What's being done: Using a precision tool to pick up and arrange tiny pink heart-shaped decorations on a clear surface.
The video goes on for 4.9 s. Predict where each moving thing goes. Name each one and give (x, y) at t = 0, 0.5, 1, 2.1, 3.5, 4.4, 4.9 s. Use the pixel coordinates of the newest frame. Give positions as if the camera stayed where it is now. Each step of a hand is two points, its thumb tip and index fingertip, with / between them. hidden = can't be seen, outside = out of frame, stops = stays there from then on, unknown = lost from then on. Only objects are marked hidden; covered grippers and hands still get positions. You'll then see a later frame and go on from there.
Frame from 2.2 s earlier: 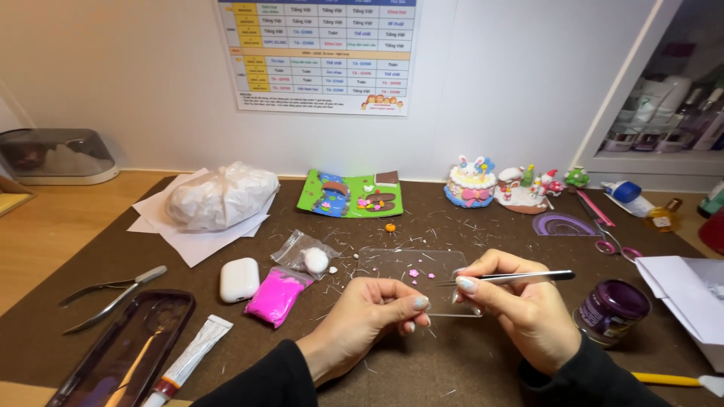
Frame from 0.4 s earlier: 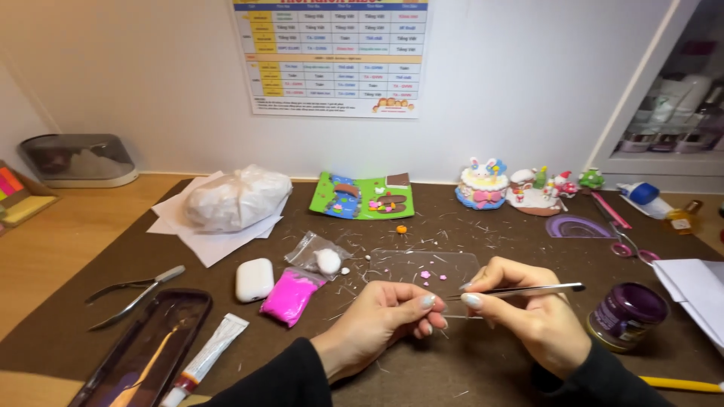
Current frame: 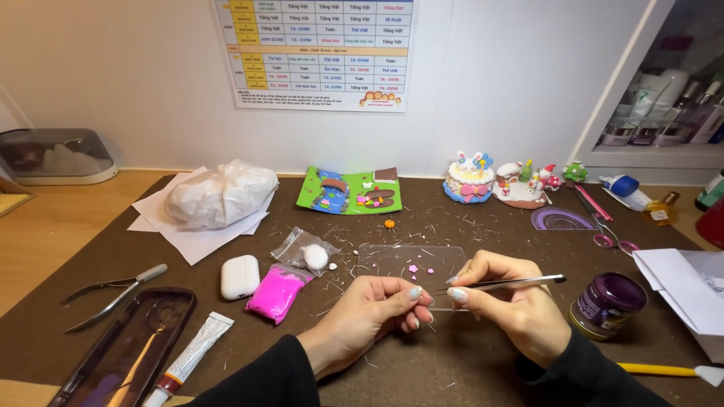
metal tweezers: (502, 284) (503, 283) (501, 282) (497, 290) (480, 288) (484, 280) (486, 278)
left hand: (419, 294)/(430, 302) (420, 291)/(427, 301) (421, 293)/(421, 302) (421, 295)/(432, 300) (418, 315)/(409, 305) (420, 318)/(413, 302) (422, 321)/(417, 300)
right hand: (452, 293)/(463, 298) (454, 293)/(463, 295) (456, 295)/(460, 291) (446, 300)/(453, 298) (441, 294)/(442, 295) (449, 286)/(450, 283) (450, 285)/(449, 282)

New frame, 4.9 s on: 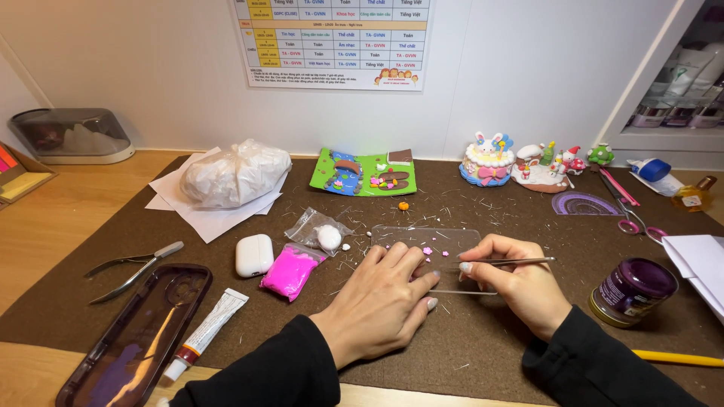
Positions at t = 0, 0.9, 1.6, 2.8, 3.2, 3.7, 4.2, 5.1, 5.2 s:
metal tweezers: (502, 262) (506, 258) (496, 264) (493, 266) (494, 265) (492, 264) (494, 260) (520, 245) (520, 246)
tiny pink clay decoration: hidden hidden (436, 275) (436, 275) (436, 275) (435, 275) (440, 265) (443, 258) (443, 258)
left hand: (435, 302)/(431, 282) (440, 306)/(435, 284) (440, 306)/(431, 281) (440, 304)/(428, 273) (437, 302)/(427, 269) (436, 303)/(427, 270) (432, 295)/(422, 258) (394, 275)/(394, 261) (402, 287)/(400, 272)
right hand: (464, 268)/(463, 266) (469, 263)/(469, 260) (457, 263)/(474, 282) (454, 264)/(471, 284) (454, 266)/(468, 281) (456, 262)/(467, 278) (455, 257)/(465, 273) (479, 236)/(477, 244) (478, 237)/(476, 243)

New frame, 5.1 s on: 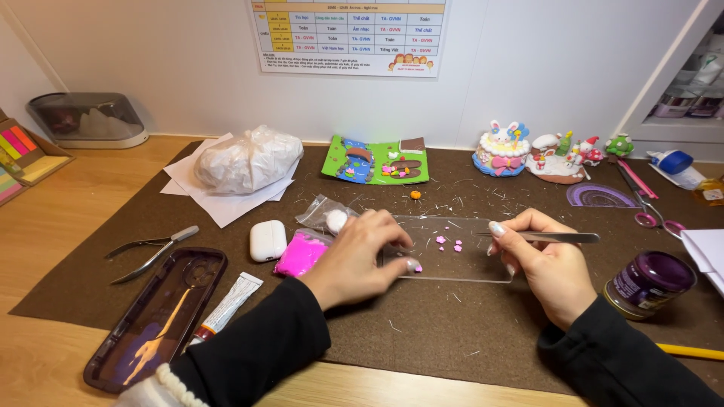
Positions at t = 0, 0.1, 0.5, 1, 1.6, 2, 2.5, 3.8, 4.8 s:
metal tweezers: (536, 236) (536, 237) (537, 238) (535, 239) (530, 246) (532, 244) (516, 257) (516, 251) (530, 241)
tiny pink clay heart: (419, 269) (417, 267) hidden hidden hidden hidden (439, 268) hidden hidden
left hand: (407, 264)/(408, 250) (415, 276)/(414, 260) (410, 247)/(413, 240) (425, 229)/(400, 268) (441, 250)/(428, 261) (448, 256)/(423, 274) (449, 279)/(449, 269) (446, 281)/(451, 282) (438, 245)/(436, 251)
right hand: (494, 227)/(492, 234) (493, 227)/(491, 233) (493, 234)/(493, 231) (490, 236)/(493, 244) (486, 246)/(484, 243) (490, 238)/(489, 248) (473, 260)/(478, 269) (484, 252)/(485, 258) (490, 243)/(494, 246)

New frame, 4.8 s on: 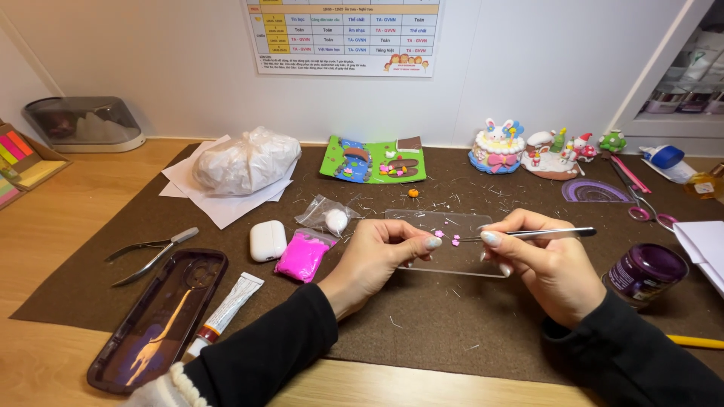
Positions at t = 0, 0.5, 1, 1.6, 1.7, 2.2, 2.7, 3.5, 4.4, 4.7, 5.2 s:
metal tweezers: (527, 235) (529, 233) (527, 235) (529, 234) (529, 234) (541, 230) (528, 228) (525, 228) (484, 247) (446, 284) (446, 294)
left hand: (437, 241)/(434, 247) (437, 234)/(425, 259) (439, 249)/(427, 257) (432, 250)/(434, 245) (426, 239)/(432, 237) (430, 247)/(433, 245) (437, 242)/(441, 237) (431, 248)/(427, 253) (375, 251)/(387, 239) (396, 283)/(384, 260) (388, 275)/(377, 272)
right hand: (488, 238)/(491, 241) (487, 238)/(492, 240) (486, 239)/(492, 241) (483, 235)/(482, 235) (483, 235)/(483, 235) (498, 219)/(498, 224) (487, 220)/(489, 225) (485, 219)/(485, 222) (471, 234)/(452, 222) (425, 288)/(415, 258) (419, 298)/(409, 261)

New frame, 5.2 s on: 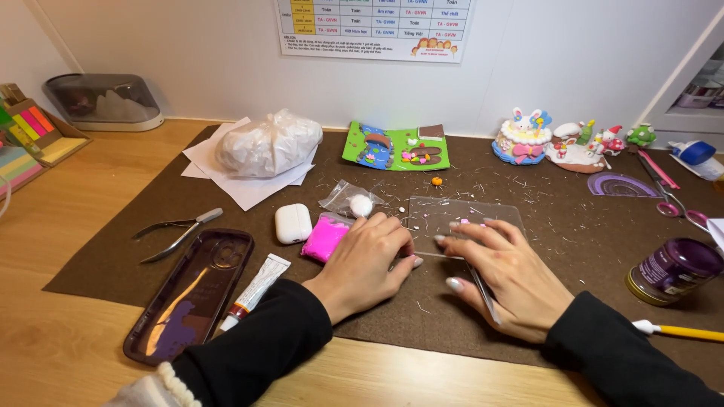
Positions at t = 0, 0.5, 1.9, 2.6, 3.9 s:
metal tweezers: (477, 280) (531, 254) (528, 248) (526, 246) (523, 238)
left hand: (416, 260)/(405, 257) (414, 241)/(419, 229) (466, 265)/(455, 267) (471, 276)/(454, 276) (453, 280)/(451, 260)
right hand: (450, 283)/(440, 247) (505, 234)/(473, 207) (497, 260)/(488, 249) (499, 255)/(490, 249) (493, 246)/(491, 249)

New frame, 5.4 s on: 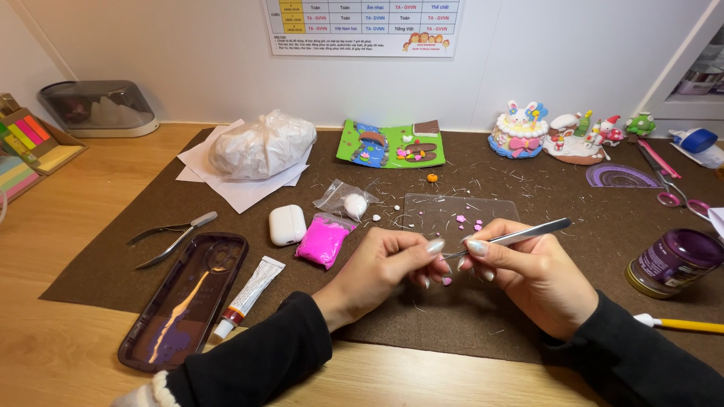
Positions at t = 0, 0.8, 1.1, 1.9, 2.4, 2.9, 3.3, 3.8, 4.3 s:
metal tweezers: (508, 239) (521, 229) stops
left hand: (440, 248)/(445, 274) (430, 248)/(429, 242) (421, 232)/(436, 244) (423, 235)/(435, 251) (430, 248)/(435, 248) (429, 239)/(430, 263) (430, 248)/(444, 255) stops
right hand: (474, 250)/(472, 249) (490, 233)/(487, 234) stops

